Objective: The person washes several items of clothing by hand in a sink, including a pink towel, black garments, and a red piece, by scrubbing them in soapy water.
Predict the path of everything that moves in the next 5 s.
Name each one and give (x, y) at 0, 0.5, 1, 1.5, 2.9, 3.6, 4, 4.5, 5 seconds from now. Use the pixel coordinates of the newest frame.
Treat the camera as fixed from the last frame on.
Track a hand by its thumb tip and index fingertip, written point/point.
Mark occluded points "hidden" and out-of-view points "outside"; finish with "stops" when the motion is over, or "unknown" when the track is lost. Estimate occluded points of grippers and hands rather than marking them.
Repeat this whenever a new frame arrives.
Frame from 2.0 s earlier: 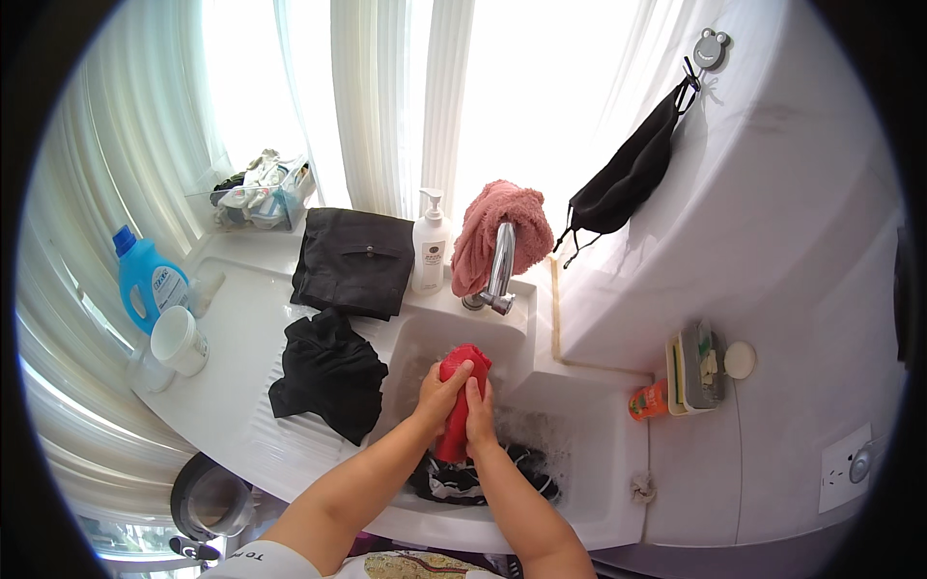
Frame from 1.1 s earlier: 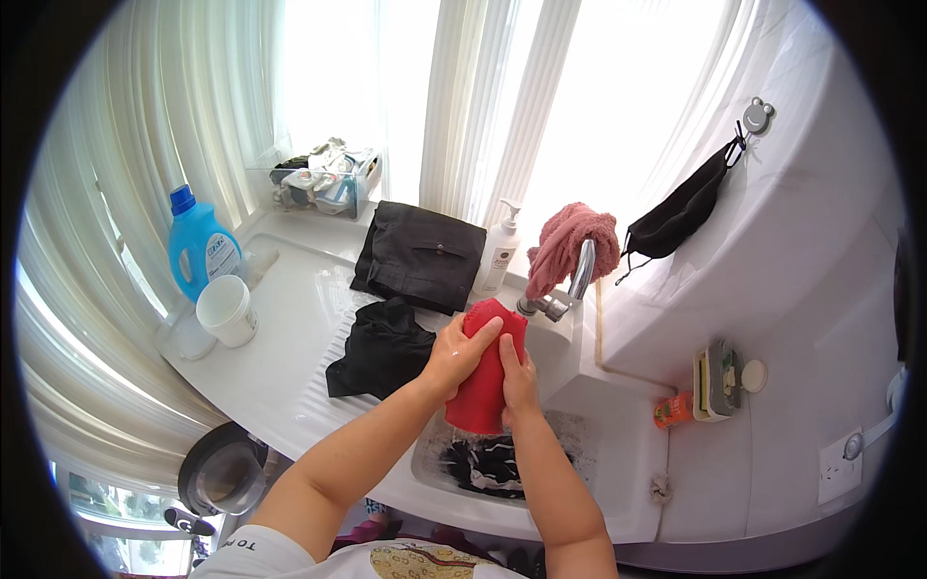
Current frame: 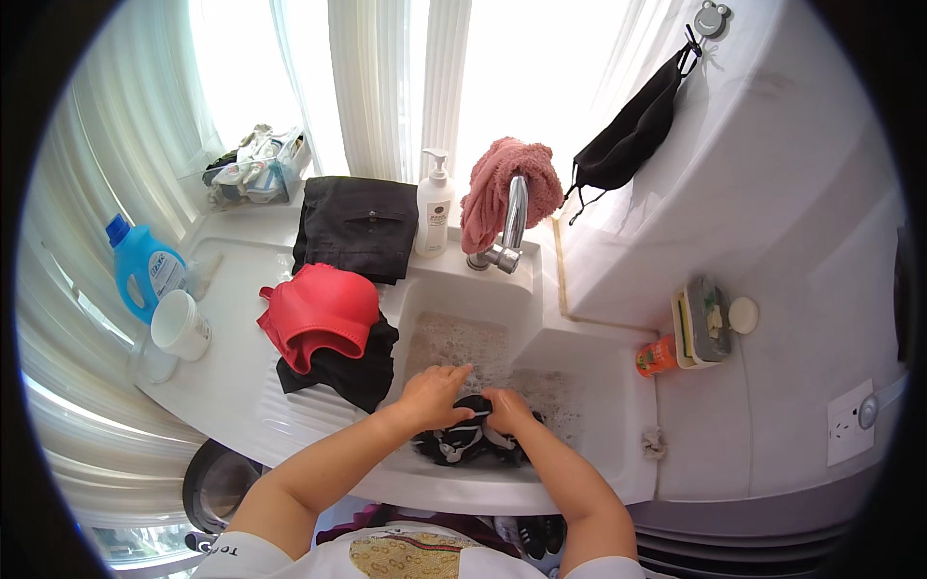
black garment with white stripes: (471, 433) (457, 404) (458, 401) (488, 370) (470, 407) (509, 351) (525, 321) (470, 385) (478, 400)
left hand: (470, 409)/(465, 373) (453, 393)/(450, 360) (444, 398)/(433, 358) (455, 340)/(455, 334) (445, 385)/(441, 375) (489, 303)/(482, 289) (513, 241)/(517, 235) (461, 398)/(463, 371) (458, 380)/(453, 361)
right hand: (489, 416)/(483, 400) (450, 415)/(456, 368) (470, 402)/(475, 381) (545, 343)/(548, 308) (455, 387)/(459, 364) (558, 324)/(563, 311) (606, 299)/(595, 278) (467, 418)/(473, 392) (460, 403)/(465, 370)

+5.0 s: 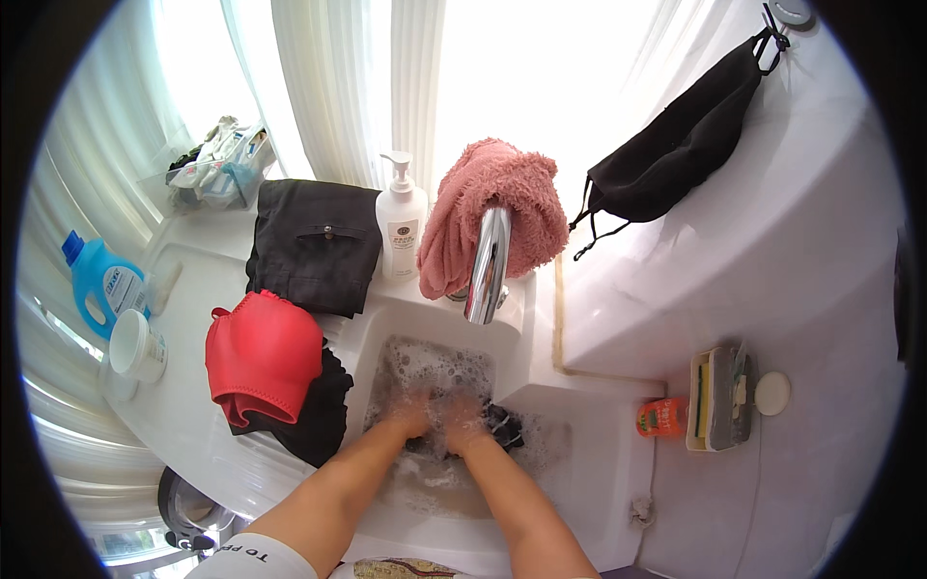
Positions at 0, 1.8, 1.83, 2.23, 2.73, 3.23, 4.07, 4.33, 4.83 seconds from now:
black garment with white stripes: (456, 431) (443, 421) (445, 423) (445, 443) (446, 448) (472, 437) (443, 440) (444, 432) (444, 429)
left hand: (434, 413)/(430, 389) (419, 443)/(428, 401) (422, 442)/(430, 400) (422, 421)/(431, 401) (407, 397)/(414, 380) (504, 377)/(533, 325) (419, 431)/(431, 395) (421, 412)/(422, 397) (430, 432)/(413, 388)
right hand: (434, 438)/(443, 402) (431, 462)/(428, 412) (432, 459)/(429, 409) (438, 434)/(438, 398) (491, 441)/(489, 411) (486, 440)/(503, 385) (446, 448)/(435, 408) (451, 420)/(450, 388) (443, 407)/(454, 381)

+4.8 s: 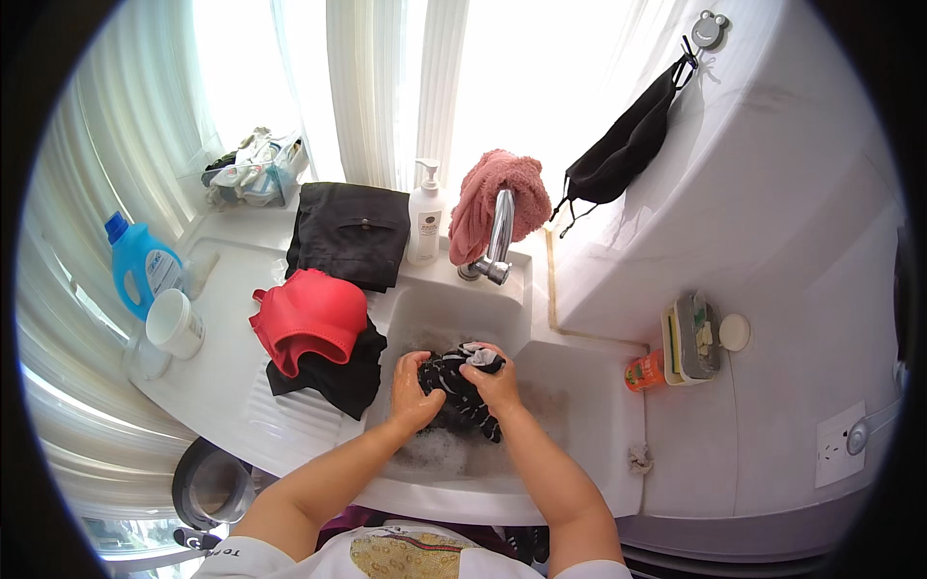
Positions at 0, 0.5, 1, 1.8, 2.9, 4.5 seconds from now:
black garment with white stripes: (459, 388) (493, 338) (462, 360) (481, 388) (474, 381) (281, 399)
left hand: (447, 392)/(432, 355) (454, 363)/(449, 345) (430, 329)/(460, 323) (447, 386)/(448, 366) (430, 367)/(438, 355) (251, 392)/(255, 351)
right hand: (458, 367)/(467, 346) (551, 321)/(540, 302) (517, 372)/(479, 358) (523, 357)/(503, 362) (512, 357)/(505, 353) (329, 436)/(311, 434)

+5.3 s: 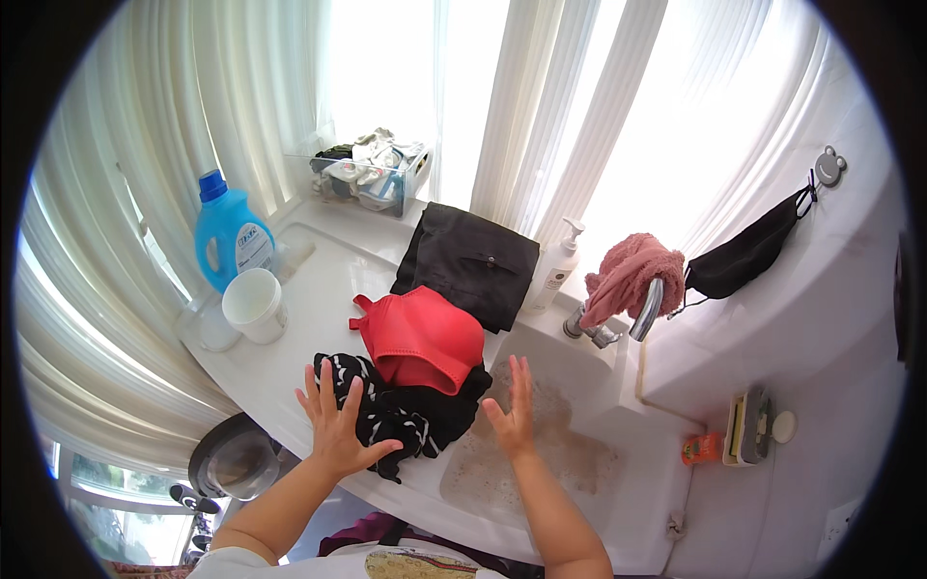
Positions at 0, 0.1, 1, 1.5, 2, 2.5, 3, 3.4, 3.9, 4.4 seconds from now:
dark grey trousers: (468, 263) (468, 263) (465, 266) (445, 270) (552, 447) (526, 457) (538, 458) (544, 436) (548, 426) (618, 433)
left hand: (406, 442)/(378, 380) (397, 453)/(354, 383) (362, 411)/(334, 362) (407, 306)/(442, 313) (514, 433)/(508, 427) (498, 492)/(507, 438) (525, 480)/(518, 432) (528, 399)/(534, 402) (519, 364)/(555, 376) (529, 415)/(544, 380)
right hand: (464, 424)/(489, 375) (470, 397)/(503, 353) (493, 289)/(512, 306) (476, 319)/(482, 304) (569, 475)/(576, 466) (513, 459)/(534, 424) (556, 422)/(564, 434) (553, 426)/(553, 418) (581, 426)/(581, 410) (696, 454)/(723, 425)

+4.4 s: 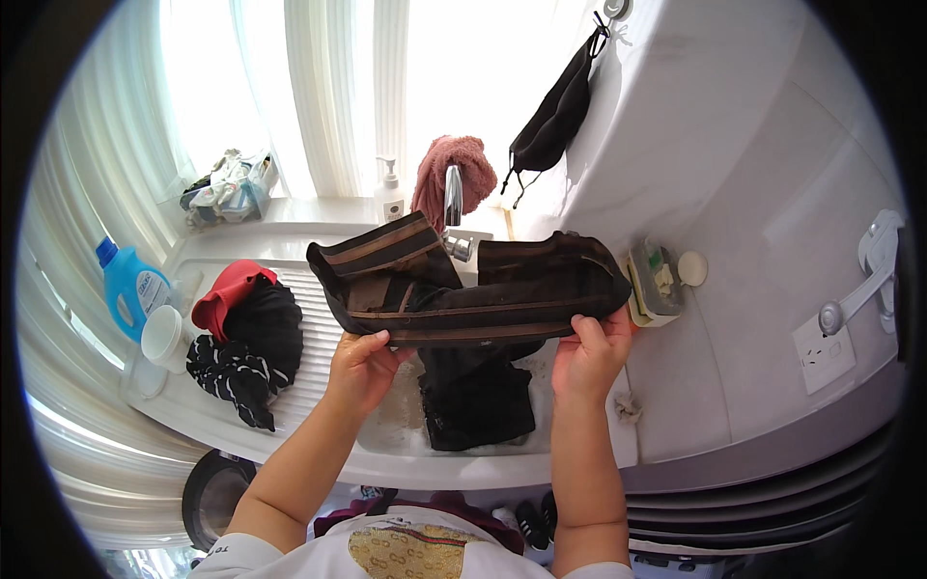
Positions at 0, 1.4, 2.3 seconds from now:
dark grey trousers: (471, 321) (455, 385) (474, 393)
left hand: (382, 332)/(388, 297) (467, 387)/(466, 378) (474, 407)/(484, 390)
right hand: (577, 318)/(593, 280) (560, 332)/(514, 326) (574, 349)/(535, 343)

